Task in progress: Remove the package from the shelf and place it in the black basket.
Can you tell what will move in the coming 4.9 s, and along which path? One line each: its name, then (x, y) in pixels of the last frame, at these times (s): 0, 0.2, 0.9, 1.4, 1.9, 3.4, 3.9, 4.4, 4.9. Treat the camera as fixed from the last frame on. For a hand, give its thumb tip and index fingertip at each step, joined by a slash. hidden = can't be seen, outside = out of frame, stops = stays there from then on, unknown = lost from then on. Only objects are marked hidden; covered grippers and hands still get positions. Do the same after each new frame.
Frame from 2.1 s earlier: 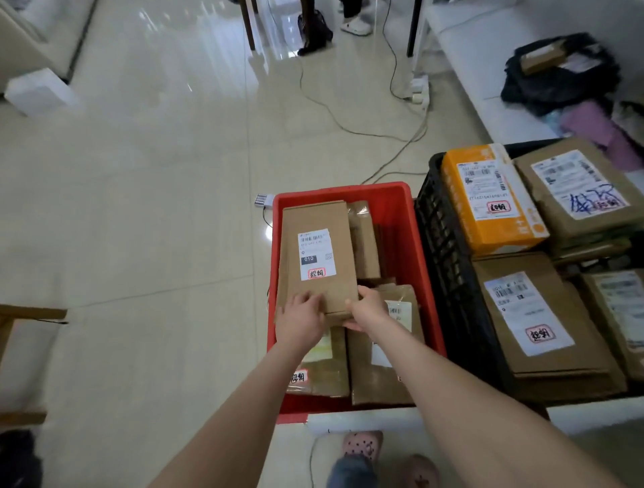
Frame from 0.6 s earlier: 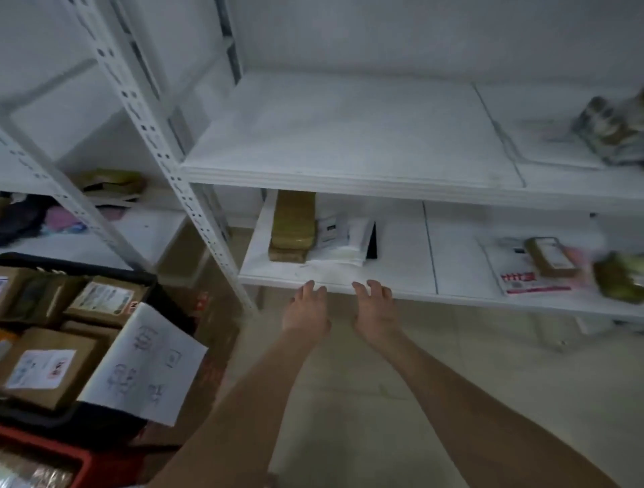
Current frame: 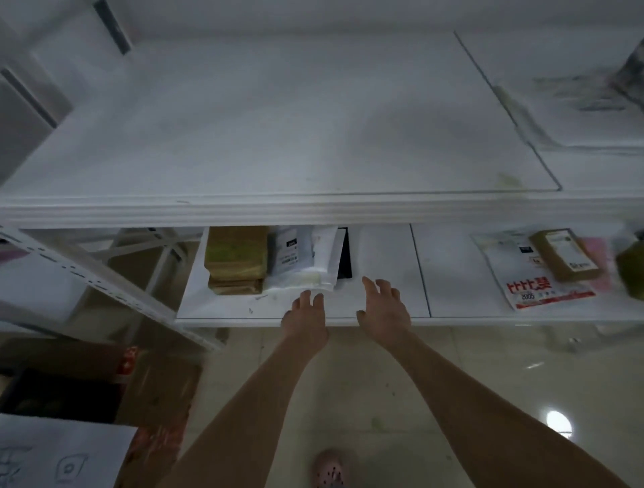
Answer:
gray-blue poly mailer: (291, 249) (291, 249) (303, 245) (370, 246) (379, 256) (448, 288) (462, 300) stops
large white bubble mailer: (315, 257) (315, 257) (315, 257) (315, 257) (315, 257) (326, 270) (330, 258) (384, 255) (434, 282)
left hand: (321, 327)/(319, 290) (332, 307)/(323, 274) (312, 255)/(301, 254) (366, 256)/(365, 254) (354, 249)/(350, 243) (364, 262)/(360, 239) (313, 255)/(313, 251) (347, 246)/(339, 232) (396, 275)/(397, 269)
right hand: (360, 308)/(367, 274) (361, 298)/(371, 267) (337, 259)/(347, 243) (362, 240)/(363, 249) (387, 246)/(386, 246) (407, 265)/(412, 254) (352, 268)/(358, 250) (389, 254)/(403, 232) (415, 278)/(411, 268)

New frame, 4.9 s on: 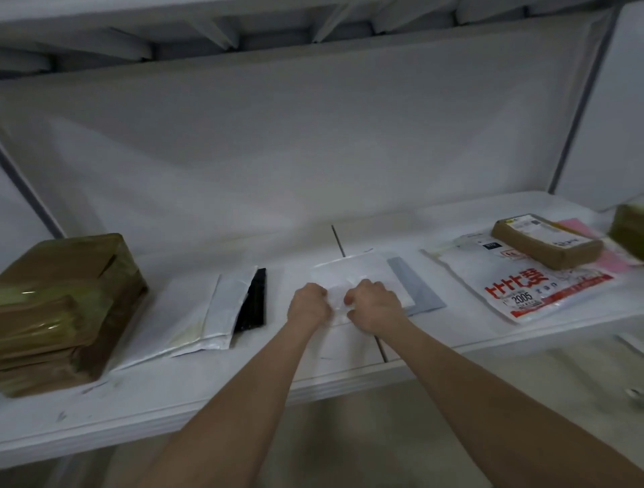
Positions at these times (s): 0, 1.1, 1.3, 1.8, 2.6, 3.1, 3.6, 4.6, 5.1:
large white bubble mailer: (360, 282) (380, 279) stops
cream mailer with barcode label: (169, 320) (156, 232) (199, 222) (294, 272) (310, 288) stops
white mailer with yellow-bordered label: (227, 304) (227, 304) (227, 304) (185, 318) (199, 247) (248, 264) (266, 310) (240, 283) (240, 283)
small white padded mailer: (209, 344) (209, 344) (209, 344) (209, 344) (209, 344) (209, 344) (213, 302) (261, 279) (285, 312)
black bubble mailer: (253, 301) (253, 301) (253, 301) (253, 301) (253, 301) (253, 301) (253, 301) (253, 301) (227, 300)
left hand: (323, 310)/(327, 303) (139, 254)/(150, 264) (178, 254)/(185, 247) (249, 286)/(236, 269) (175, 256)/(177, 261) (228, 282)/(229, 275) (210, 323)/(203, 321) (227, 275)/(232, 273) (233, 325)/(231, 304)
right hand: (351, 307)/(345, 296) (234, 288)/(251, 265) (239, 251)/(272, 242) (339, 273)/(343, 246) (240, 267)/(269, 247) (294, 267)/(300, 273) (283, 286)/(286, 259) (286, 269)/(285, 264) (276, 312)/(276, 300)

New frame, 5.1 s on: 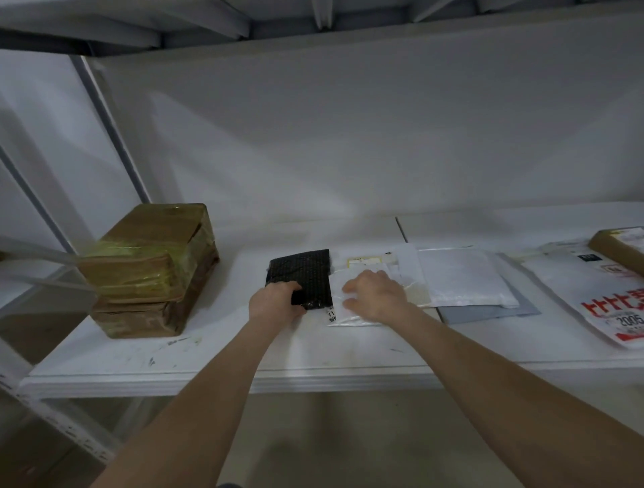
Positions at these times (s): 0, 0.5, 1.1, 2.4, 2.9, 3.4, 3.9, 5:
small white padded mailer: (354, 298) (358, 294) (362, 297) (362, 297) (361, 296) (342, 291) (348, 281) (357, 287)
black bubble mailer: (300, 279) (293, 275) (288, 265) (306, 277) (305, 294) (273, 292) (281, 289) (273, 296)
box wrapped in yellow tape: (149, 252) (149, 252) (149, 252) (149, 252) (149, 252) (149, 252) (149, 252) (196, 251)
left hand: (302, 304)/(299, 283) (305, 305)/(289, 275) (273, 293)/(269, 291) (269, 287)/(262, 277) (270, 297)/(268, 281) (301, 311)/(292, 281) (303, 305)/(294, 277) (158, 235)/(158, 243)
right hand: (347, 297)/(344, 285) (347, 287)/(349, 273) (334, 292)/(337, 280) (355, 280)/(347, 260) (352, 294)/(365, 279) (325, 319)/(334, 286) (331, 307)/(340, 280) (217, 229)/(226, 255)

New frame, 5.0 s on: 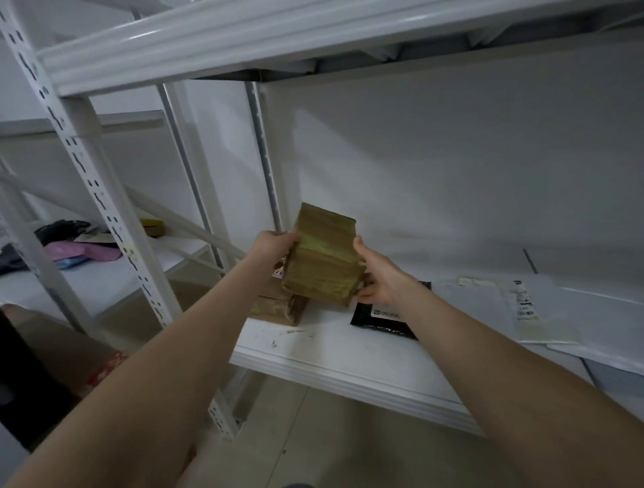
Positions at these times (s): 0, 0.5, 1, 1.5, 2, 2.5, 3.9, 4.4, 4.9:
box wrapped in yellow tape: (323, 254) (402, 244) (440, 244) (436, 276) (427, 285) (388, 266) outside outside outside
left hand: (299, 235)/(297, 242) (360, 260)/(366, 229) (398, 243)/(394, 246) (386, 263)/(402, 252) (398, 272)/(392, 257) (361, 253)/(345, 260) unknown
right hand: (350, 237)/(349, 262) (463, 227)/(438, 243) (491, 226)/(471, 257) (491, 236)/(464, 262) (452, 282)/(455, 291) (418, 281)/(413, 267) outside outside outside

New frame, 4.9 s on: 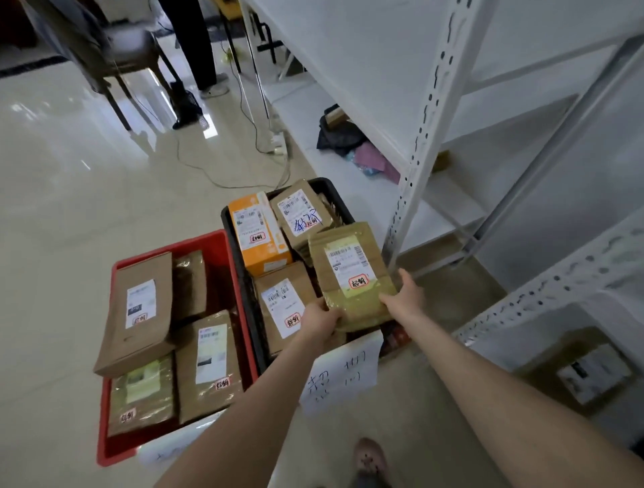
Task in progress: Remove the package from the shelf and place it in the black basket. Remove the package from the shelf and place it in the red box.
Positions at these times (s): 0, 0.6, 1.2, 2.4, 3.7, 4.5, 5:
brown cardboard box with 010 label: (581, 372) (581, 372) (581, 372) (574, 380) outside (399, 424) (244, 348)
left hand: (339, 315)/(338, 305) (346, 313)/(328, 293) (487, 410)/(496, 368) (549, 400)/(534, 375) outside outside/(342, 437) (201, 387)/(202, 363)
right hand: (379, 294)/(396, 271) (376, 300)/(388, 271) (516, 429)/(538, 404) (564, 418)/(571, 414) outside outside/(421, 480) (257, 382)/(259, 364)

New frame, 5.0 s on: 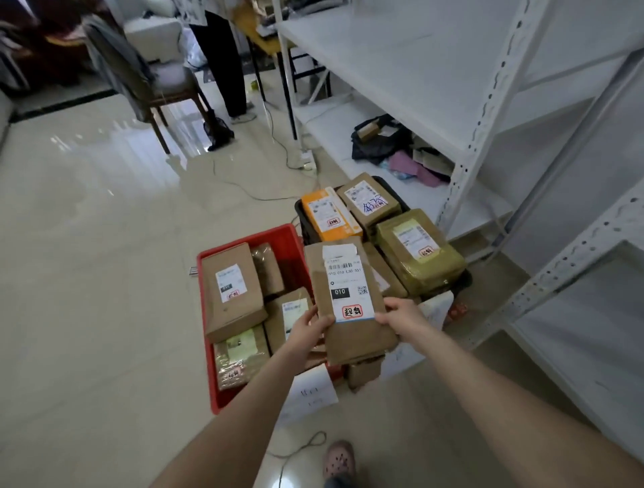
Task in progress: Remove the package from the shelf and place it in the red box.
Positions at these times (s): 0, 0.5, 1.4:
brown cardboard box with 010 label: (349, 299) (284, 267) (275, 244)
left hand: (333, 317)/(322, 307) (272, 289)/(265, 279) (270, 282)/(267, 266)
right hand: (374, 315)/(370, 305) (308, 280)/(307, 269) (295, 270)/(293, 250)

